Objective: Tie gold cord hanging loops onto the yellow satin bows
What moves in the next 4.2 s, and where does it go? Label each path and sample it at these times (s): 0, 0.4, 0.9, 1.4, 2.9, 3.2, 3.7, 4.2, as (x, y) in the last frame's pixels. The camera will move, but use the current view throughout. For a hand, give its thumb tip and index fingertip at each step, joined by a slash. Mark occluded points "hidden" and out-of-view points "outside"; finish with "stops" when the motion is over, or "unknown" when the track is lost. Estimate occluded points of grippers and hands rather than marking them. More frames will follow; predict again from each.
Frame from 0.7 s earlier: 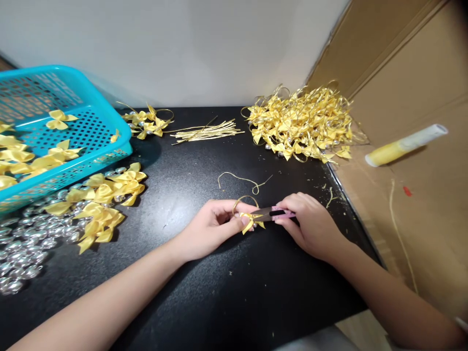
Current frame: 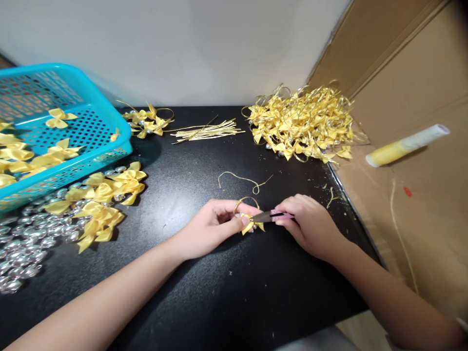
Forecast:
pink thread snips: (275, 215) (275, 216) (274, 215) (328, 186) (277, 217) (290, 209) (298, 241) (288, 235)
left hand: (256, 221)/(264, 224) (254, 222)/(262, 223) (255, 221)/(263, 223) (254, 220)/(261, 216) (255, 220)/(262, 217) (254, 221)/(261, 216) (255, 221)/(261, 213) (255, 222)/(259, 210)
right hand: (275, 216)/(275, 218) (274, 216)/(274, 218) (274, 216)/(275, 218) (321, 192)/(321, 184) (279, 217)/(276, 217) (293, 205)/(289, 206) (274, 230)/(269, 220) (274, 217)/(268, 225)

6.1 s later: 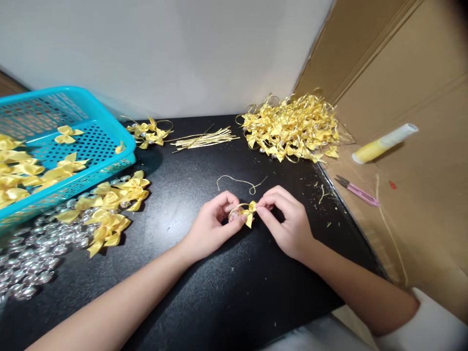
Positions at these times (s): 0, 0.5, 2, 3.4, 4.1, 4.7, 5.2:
pink thread snips: (358, 191) (358, 191) (273, 219) (270, 220) (353, 184) (346, 189) (279, 217)
left hand: (249, 218)/(236, 216) (249, 217)/(242, 217) (248, 219)/(252, 204) (249, 219)/(253, 205) (249, 219)/(253, 204) (248, 218)/(245, 219) (245, 222)/(248, 225)
right hand: (261, 206)/(259, 213) (252, 211)/(247, 209) (273, 219)/(272, 215) (266, 219)/(269, 219) (345, 183)/(348, 187) (341, 186)/(340, 187) (277, 216)/(275, 221)

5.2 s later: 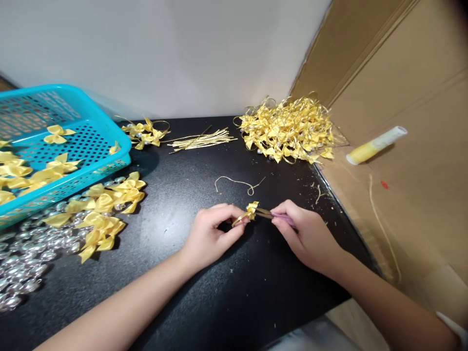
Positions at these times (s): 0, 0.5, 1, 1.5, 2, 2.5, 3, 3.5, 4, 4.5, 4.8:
pink thread snips: (278, 217) (274, 218) (276, 221) (277, 219) (331, 185) (348, 194) stops
yellow satin bow with cord loop: (251, 211) (250, 212) (252, 213) (251, 213) (249, 213) (248, 211) (251, 218) (249, 214) (248, 222) (251, 215) (247, 216)
left hand: (244, 223)/(247, 226) (245, 225)/(250, 228) (244, 225)/(247, 228) (244, 225)/(248, 229) (244, 222)/(247, 224) (242, 217)/(240, 215) (246, 224)/(243, 227) (246, 220)/(239, 225) (252, 232)/(246, 240) (249, 219)/(239, 225) (251, 230)/(250, 209)
right hand: (276, 217)/(274, 221) (270, 218)/(270, 222) (274, 220)/(272, 221) (273, 219)/(274, 225) (325, 190)/(329, 188) (295, 201)/(295, 193) (255, 212)/(261, 225) (255, 217)/(256, 215) (251, 221)/(254, 228) (257, 211)/(261, 222) (254, 212)/(257, 223)

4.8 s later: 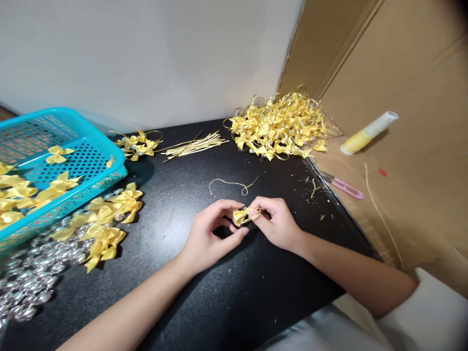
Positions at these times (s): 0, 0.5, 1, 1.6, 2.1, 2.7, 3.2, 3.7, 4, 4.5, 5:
yellow satin bow with cord loop: (241, 216) (244, 213) (242, 215) (256, 199) (298, 190) (243, 217) (242, 214) (268, 152) (261, 126) hidden hidden
length of gold cord: (234, 183) (234, 183) (234, 183) (234, 183) (234, 183) (234, 183) (234, 183) (234, 183) (234, 183) (213, 190) (209, 194)
left hand: (245, 230)/(243, 209) (238, 218)/(237, 220) (237, 215)/(232, 216) (230, 205)/(230, 202) (235, 210)/(233, 211) (244, 220)/(242, 231) (240, 214)/(238, 228) (230, 209)/(228, 214) (217, 204)/(215, 206) (198, 199)/(196, 199) (214, 201)/(216, 180)
right hand: (248, 212)/(252, 222) (248, 214)/(251, 225) (249, 213)/(251, 225) (260, 194)/(269, 205) (295, 189)/(292, 208) (250, 212)/(247, 218) (241, 217)/(245, 218) (268, 153)/(270, 159) (258, 125)/(257, 126) (211, 188)/(214, 184) (206, 188)/(218, 197)

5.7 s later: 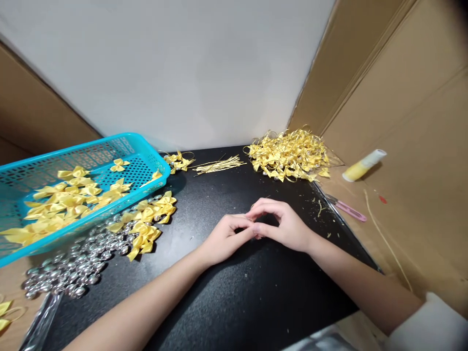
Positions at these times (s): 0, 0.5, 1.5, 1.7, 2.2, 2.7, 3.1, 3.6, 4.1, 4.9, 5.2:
length of gold cord: (244, 208) (249, 212) (250, 217) (250, 214) (251, 216) (253, 219) (254, 221) (251, 218) (257, 212) stops
left hand: (260, 228)/(262, 243) (242, 205)/(248, 205) (251, 219)/(249, 229) (249, 218)/(248, 228) (245, 217)/(245, 230) (249, 223)/(249, 236) (252, 226)/(249, 239) (250, 219)/(249, 231) (253, 217)/(256, 227) (251, 214)/(253, 224) (252, 216)/(253, 222)
right hand: (252, 227)/(247, 222) (255, 214)/(256, 220) (253, 224)/(250, 221) (251, 222)/(256, 225) (254, 219)/(256, 224) (254, 216)/(258, 223) (253, 219)/(257, 226) (256, 220)/(250, 222) (263, 210)/(263, 217) (257, 218)/(260, 206) (257, 219)/(261, 208)

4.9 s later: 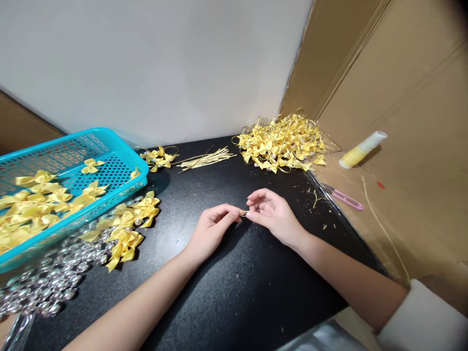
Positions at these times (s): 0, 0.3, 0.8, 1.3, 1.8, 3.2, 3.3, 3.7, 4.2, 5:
right hand: (246, 216)/(250, 202) (246, 217)/(250, 205) (248, 209)/(253, 205) (246, 224)/(248, 201) (251, 215)/(253, 198) (255, 209)/(253, 203) (257, 206)/(256, 200) (241, 227)/(245, 208) (249, 213)/(252, 208) (261, 208)/(257, 201)

